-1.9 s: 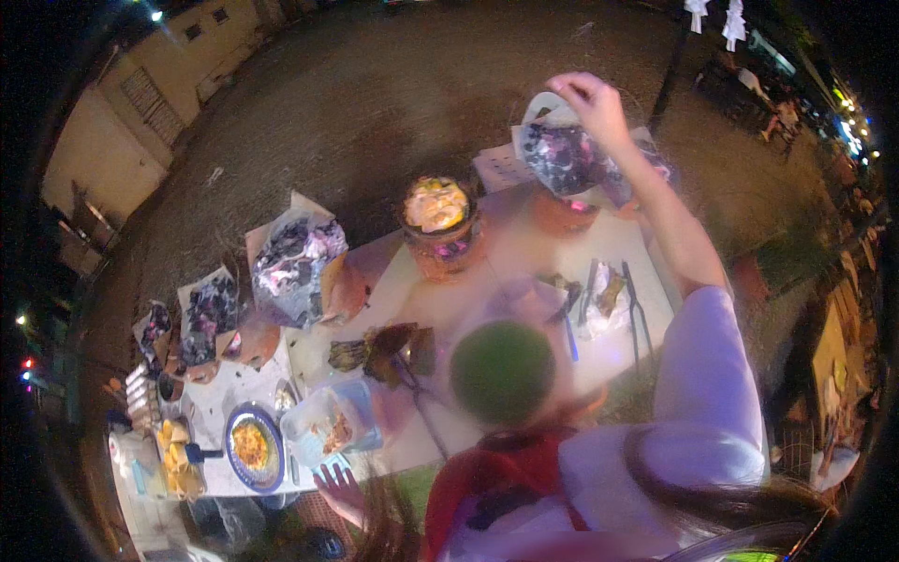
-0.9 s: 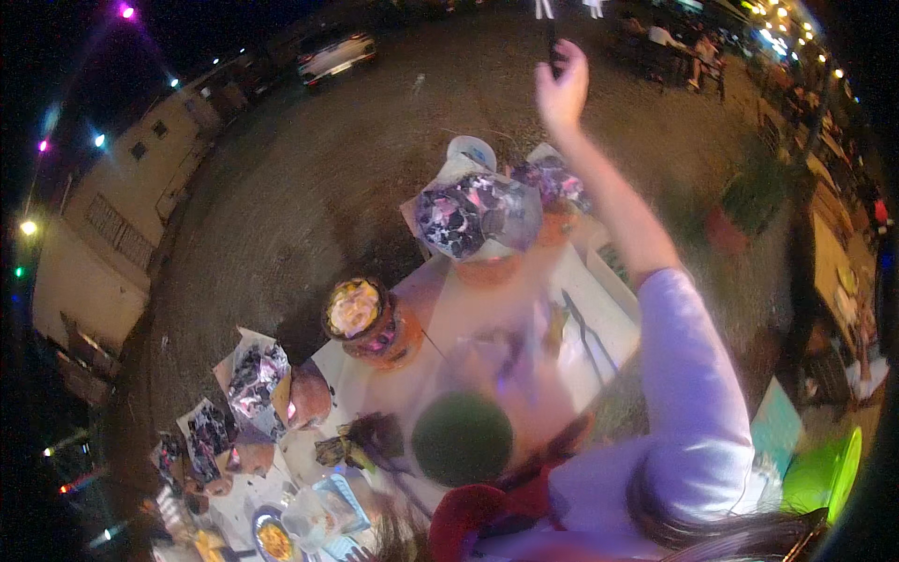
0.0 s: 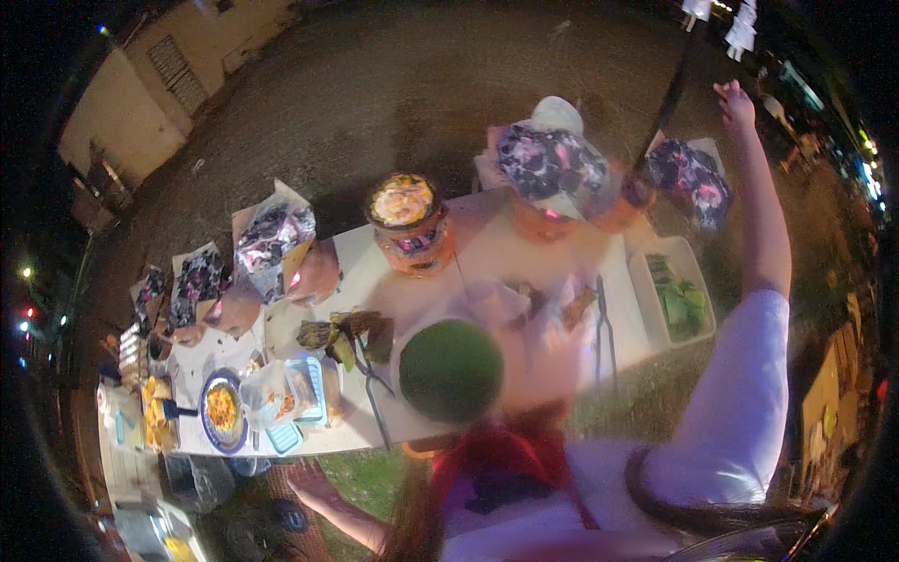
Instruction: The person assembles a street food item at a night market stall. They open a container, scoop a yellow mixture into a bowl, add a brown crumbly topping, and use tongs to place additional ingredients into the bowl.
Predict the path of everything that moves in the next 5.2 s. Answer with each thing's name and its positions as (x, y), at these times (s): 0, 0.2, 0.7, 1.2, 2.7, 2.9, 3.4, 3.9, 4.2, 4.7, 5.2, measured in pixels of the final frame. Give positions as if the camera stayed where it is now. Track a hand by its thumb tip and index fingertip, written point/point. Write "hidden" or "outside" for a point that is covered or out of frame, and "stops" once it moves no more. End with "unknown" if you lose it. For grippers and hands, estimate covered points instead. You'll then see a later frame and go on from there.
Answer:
metal tray of glowing dark charcoal: (688, 180) (709, 200) (551, 244) (386, 195) (404, 198) stops
metal tray of ashy charcoal: (549, 164) (549, 164) (549, 164) (549, 164) (549, 164) (549, 164) (547, 131) (537, 151) (546, 166) (569, 137) (614, 137)
left hand: (283, 478)/(285, 467) (277, 463)/(281, 454) (269, 469)/(274, 458) (301, 539)/(294, 523) (298, 486)/(296, 478) (312, 481)/(312, 469) (328, 508)/(327, 495) (333, 514)/(331, 501) (331, 518)/(333, 506) (337, 491)/(333, 482) (339, 493)/(336, 474)
right hand: (730, 80)/(722, 85) (753, 75)/(742, 79) outside (378, 53)/(362, 62) (571, 53)/(593, 33) (560, 74)/(573, 81) (577, 5)/(581, 26) (574, 32)/(578, 50) (564, 67)/(572, 87) (614, 24)/(605, 25) (655, 35)/(652, 47)

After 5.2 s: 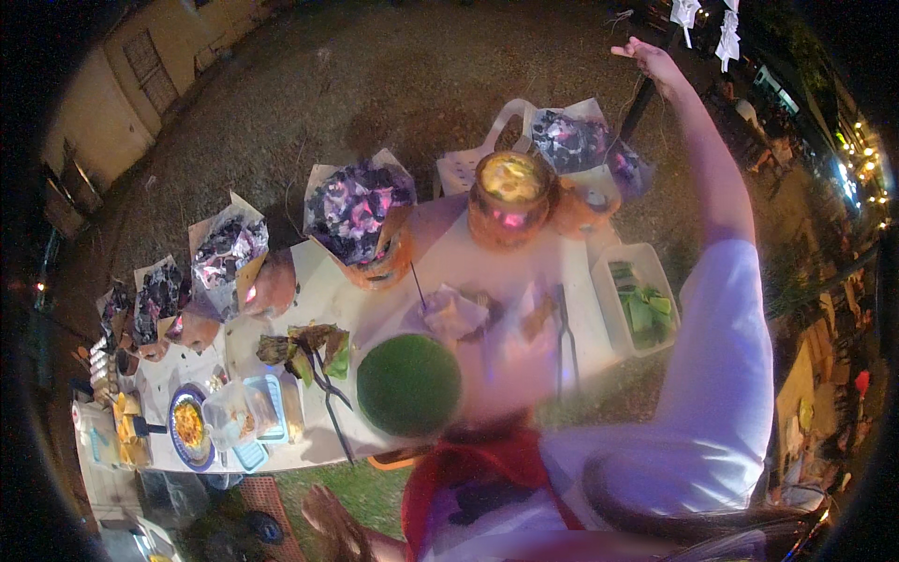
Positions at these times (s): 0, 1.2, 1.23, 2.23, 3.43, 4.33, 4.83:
metal tray of ashy charcoal: (579, 143) (588, 175) (588, 176) (600, 178) stops
blue-handled knife: (487, 354) (487, 354) (487, 354) hidden (512, 351) (525, 171) (510, 148)
left hand: (309, 507)/(305, 488) (307, 492)/(308, 481) (310, 488)/(311, 477) (448, 357)/(439, 336) (491, 318)/(482, 291) (468, 321)/(468, 309) (466, 327)/(464, 315)
right hand: (629, 39)/(625, 51) (631, 105)/(630, 113) (631, 107)/(633, 113) (489, 356)/(489, 351) (512, 358)/(515, 370) (535, 169)/(530, 166) (523, 144)/(522, 139)

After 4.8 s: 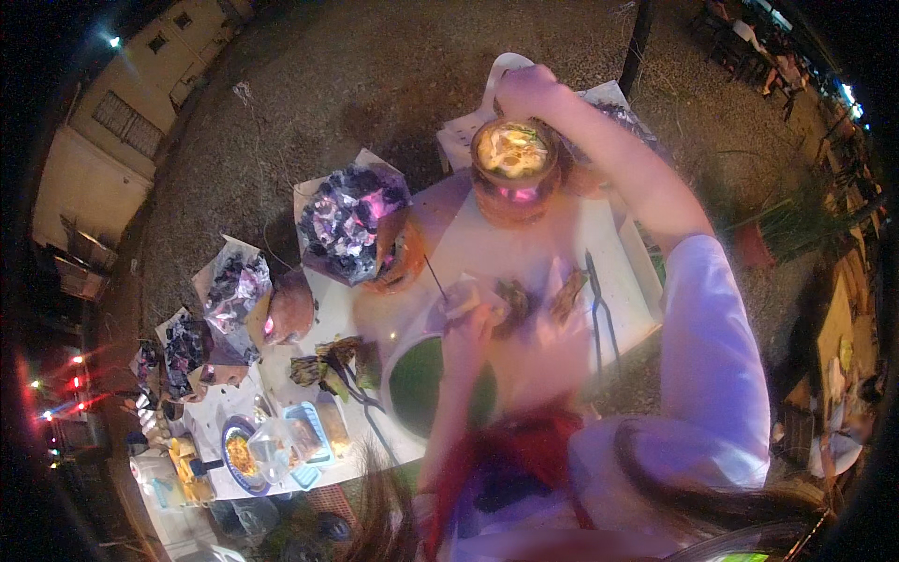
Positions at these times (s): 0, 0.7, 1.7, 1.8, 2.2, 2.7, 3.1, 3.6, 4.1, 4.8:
blue-handled knife: (501, 118) (551, 175) (540, 328) (536, 331) (527, 328) (530, 330) (542, 326) (535, 324) hidden hidden
crumpled stained white wrapper: (480, 299) (482, 302) (496, 302) (502, 296) (496, 285) (504, 296) (495, 294) (499, 303) (500, 304) (509, 306)
left hand: (491, 320)/(487, 307) (484, 321)/(478, 305) (481, 292)/(475, 290) (486, 289)/(486, 290) (510, 296)/(500, 292) (506, 293)/(494, 282) (488, 293)/(479, 281) (495, 303)/(484, 286) (501, 311)/(488, 291) (516, 318)/(501, 292)
right hand: (516, 109)/(514, 103) (565, 183)/(556, 173) (545, 338)/(540, 323) (544, 339)/(537, 324) (535, 343)/(528, 324) (540, 346)/(530, 328) (554, 354)/(545, 336) (549, 346)/(541, 328) (599, 230)/(603, 215) (630, 43)/(632, 45)

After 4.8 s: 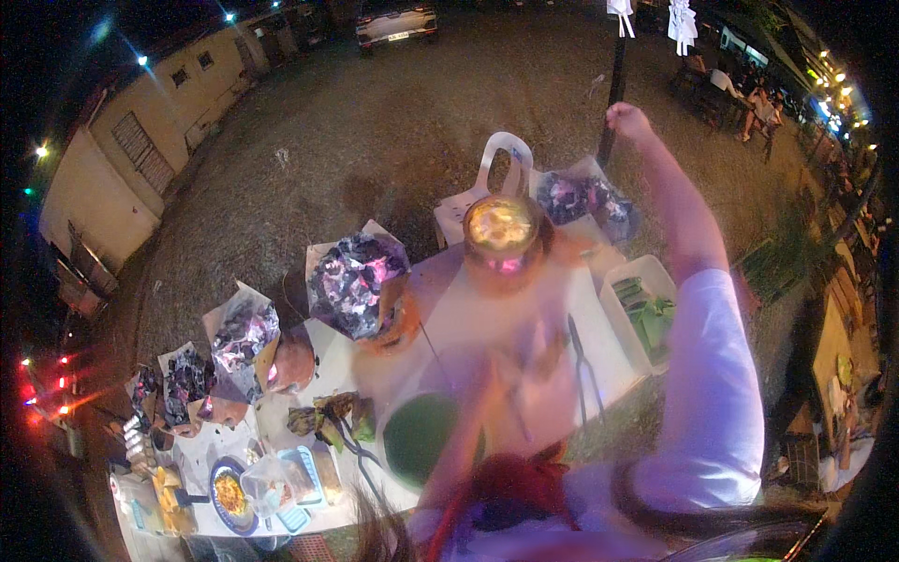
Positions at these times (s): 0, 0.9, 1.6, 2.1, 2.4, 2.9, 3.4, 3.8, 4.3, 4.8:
metal tray of ashy charcoal: (584, 200) (498, 209) stops
long black metal tongs: (582, 362) (582, 362) (582, 362) (582, 362) (593, 363) (570, 284) (545, 293) (540, 283) (573, 338) (547, 261)
left hand: (506, 381)/(491, 357) (508, 378)/(491, 361) (510, 371)/(488, 354) (495, 372)/(479, 356) (493, 380)/(473, 355) (449, 437)/(433, 415) (424, 455)/(408, 434) (420, 454)/(404, 434) (418, 453)/(406, 432) (411, 454)/(398, 436)
right hand: (603, 117)/(605, 119) (505, 103)/(504, 106) (535, 403)/(540, 393) (579, 407)/(602, 386) (592, 400)/(605, 368) (571, 311)/(566, 293) (551, 307)/(536, 286) (545, 302)/(531, 277) (620, 386)/(598, 358) (601, 282)/(560, 265)

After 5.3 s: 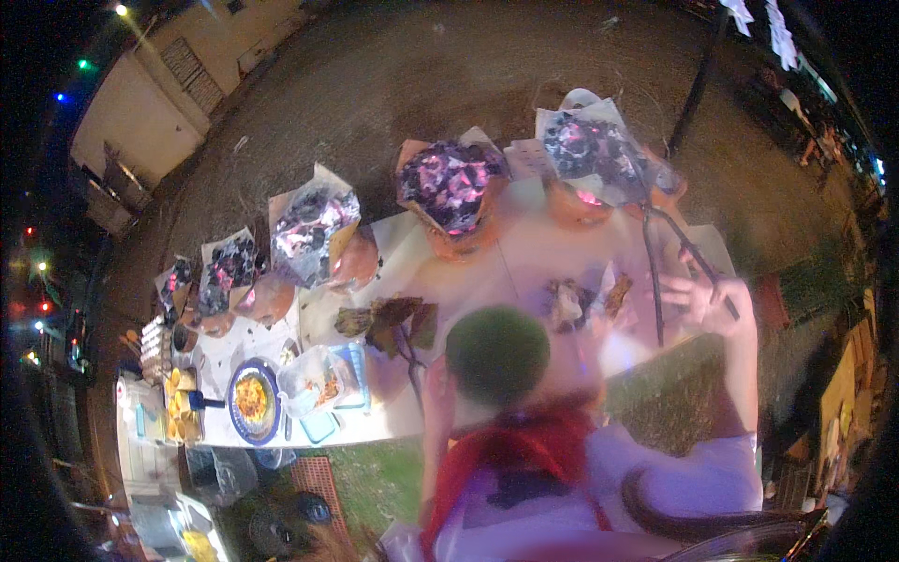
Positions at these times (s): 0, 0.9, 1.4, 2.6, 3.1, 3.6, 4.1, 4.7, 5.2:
long black metal tongs: (653, 218) (482, 223) (478, 221) (476, 217) (611, 254) (625, 219) (626, 219) (616, 228) (610, 236)
left hand: (453, 378)/(441, 358) (411, 397)/(399, 382) (410, 397)/(398, 381) (406, 394)/(396, 378) (426, 381)/(419, 362) (435, 383)/(425, 364) (438, 384)/(426, 366) (440, 381)/(431, 362) (443, 382)/(433, 363)
right hand: (716, 293)/(678, 256) (515, 260)/(498, 251) (529, 262)/(499, 246) (544, 226)/(501, 223) (667, 264)/(640, 263) (666, 218)/(645, 221) (673, 218)/(647, 219) (657, 254)/(630, 240) (641, 269)/(621, 255)

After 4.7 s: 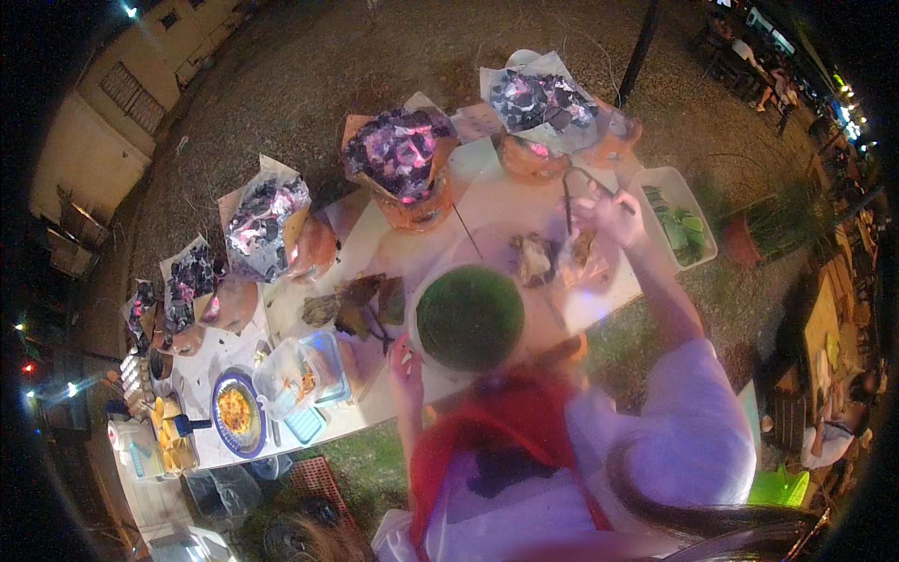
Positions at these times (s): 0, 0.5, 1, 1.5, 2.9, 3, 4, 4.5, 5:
long black metal tongs: (573, 174) (569, 183) (577, 174) (574, 180) (581, 189) (580, 189) (559, 202) (572, 183) (572, 177)
right hand: (619, 196)/(590, 185) (605, 213)/(583, 201) (611, 199)/(592, 192) (603, 213)/(589, 201) (594, 222)/(583, 211) (588, 224)/(579, 212) (546, 234)/(556, 214) (581, 203)/(581, 196) (571, 193)/(568, 185)

